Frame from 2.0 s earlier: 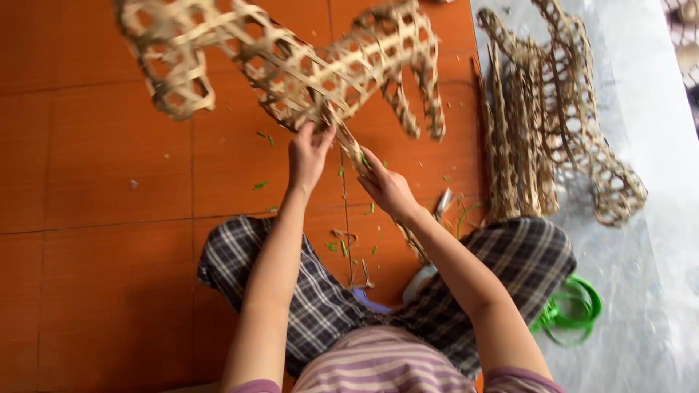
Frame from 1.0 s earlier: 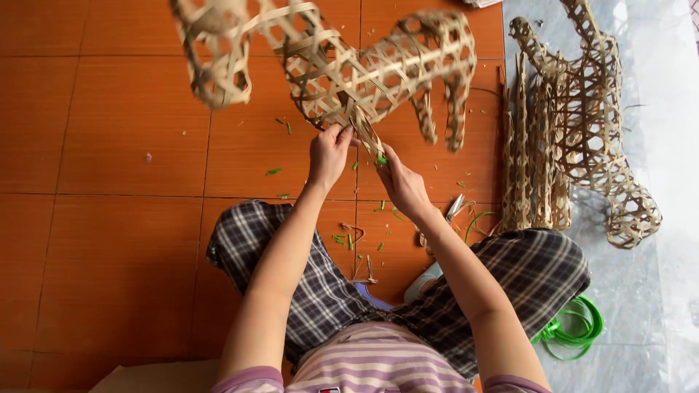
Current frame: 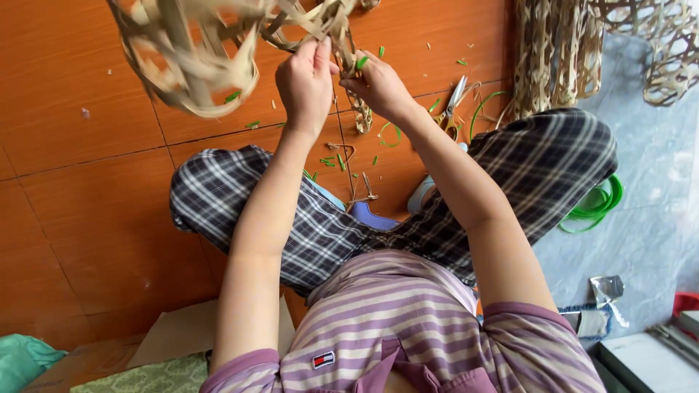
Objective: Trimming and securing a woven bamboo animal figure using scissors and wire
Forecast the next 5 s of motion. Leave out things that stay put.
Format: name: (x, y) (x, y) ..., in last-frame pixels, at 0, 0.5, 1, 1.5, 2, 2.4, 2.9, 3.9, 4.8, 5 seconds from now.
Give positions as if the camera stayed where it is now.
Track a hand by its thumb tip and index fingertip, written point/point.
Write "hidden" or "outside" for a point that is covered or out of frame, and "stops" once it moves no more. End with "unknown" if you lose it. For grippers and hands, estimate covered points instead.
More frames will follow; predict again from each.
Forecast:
woven bamboo horse figure: (311, 13) outside outside outside outside (416, 29) (400, 74) (398, 69) (409, 80) (413, 83)
green plastic tie strip: (362, 63) (341, 73) (360, 65) (347, 39) (372, 107) (385, 143) (397, 176) (392, 165) (379, 111) (375, 98)
left hand: (328, 41)/(331, 66) (331, 46)/(309, 64) (322, 48)/(317, 57) (312, 29)/(308, 32) (333, 30)/(333, 39) (371, 75)/(369, 81) (355, 96)/(356, 106) (362, 114)/(356, 117) (367, 101)/(366, 102) (381, 104)/(376, 101)
right hand: (342, 82)/(352, 75) (331, 84)/(344, 73) (373, 61)/(371, 61) (365, 46)/(363, 43) (377, 43)/(372, 41) (380, 88)/(378, 84) (365, 118)/(364, 120) (370, 104)/(368, 104) (384, 126)/(381, 126) (382, 122)/(388, 125)

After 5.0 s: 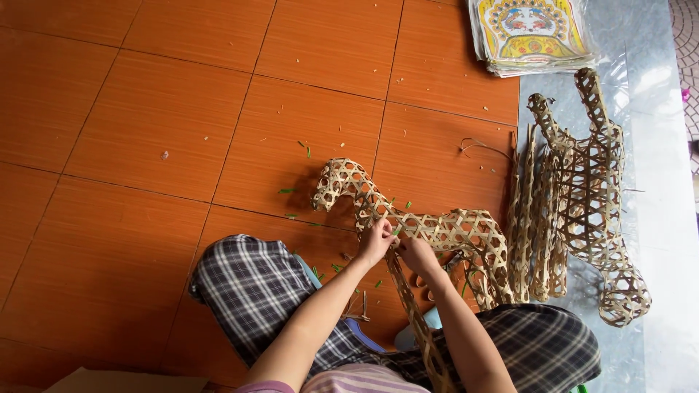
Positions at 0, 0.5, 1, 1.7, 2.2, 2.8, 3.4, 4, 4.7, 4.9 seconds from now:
green plastic tie strip: (396, 230) (390, 261) (379, 257) (393, 257) (398, 255) (410, 234) (399, 233) hidden hidden hidden
left hand: (399, 237)/(396, 233) (395, 243)/(398, 242) (400, 240)/(393, 237) (387, 237)/(388, 235) (386, 242)/(380, 244) (397, 237)/(394, 245) (394, 248)/(393, 242) (386, 237)/(390, 235) (386, 249)/(388, 246) (384, 247)/(387, 248)
right hand: (396, 250)/(400, 255) (396, 231)/(391, 228) (391, 244)/(393, 239) (390, 239)/(383, 230) (404, 242)/(404, 240) (392, 235)/(393, 239) (391, 242)/(394, 243) (391, 249)/(392, 244) (389, 240)/(388, 244) (389, 243)/(387, 244)

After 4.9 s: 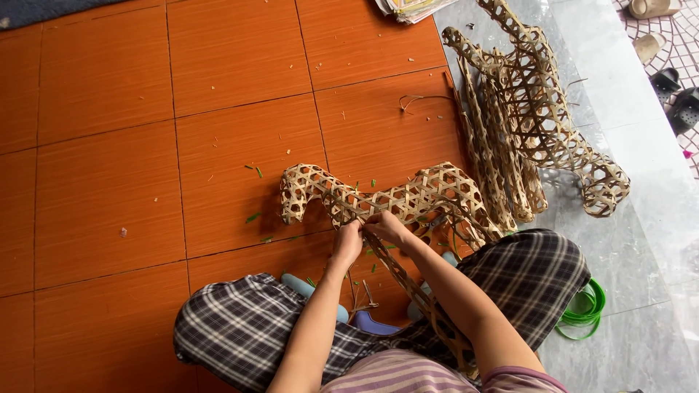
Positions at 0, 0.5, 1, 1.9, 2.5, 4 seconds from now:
green plastic tie strip: hidden hidden (363, 233) (357, 239) (340, 237) (347, 241)
scissors with brown handles: (427, 230) (427, 230) (427, 230) (427, 230) (430, 228) (383, 232)
left hand: (360, 234)/(364, 233) (370, 234)/(370, 227) (361, 209)/(364, 212) (352, 206)/(357, 210) (350, 205)/(354, 208) (344, 198)/(353, 194)
right hand: (364, 228)/(363, 229) (360, 217)/(356, 210) (401, 266)/(401, 265) (404, 248)/(408, 239) (415, 244)/(434, 228) (391, 255)/(393, 233)

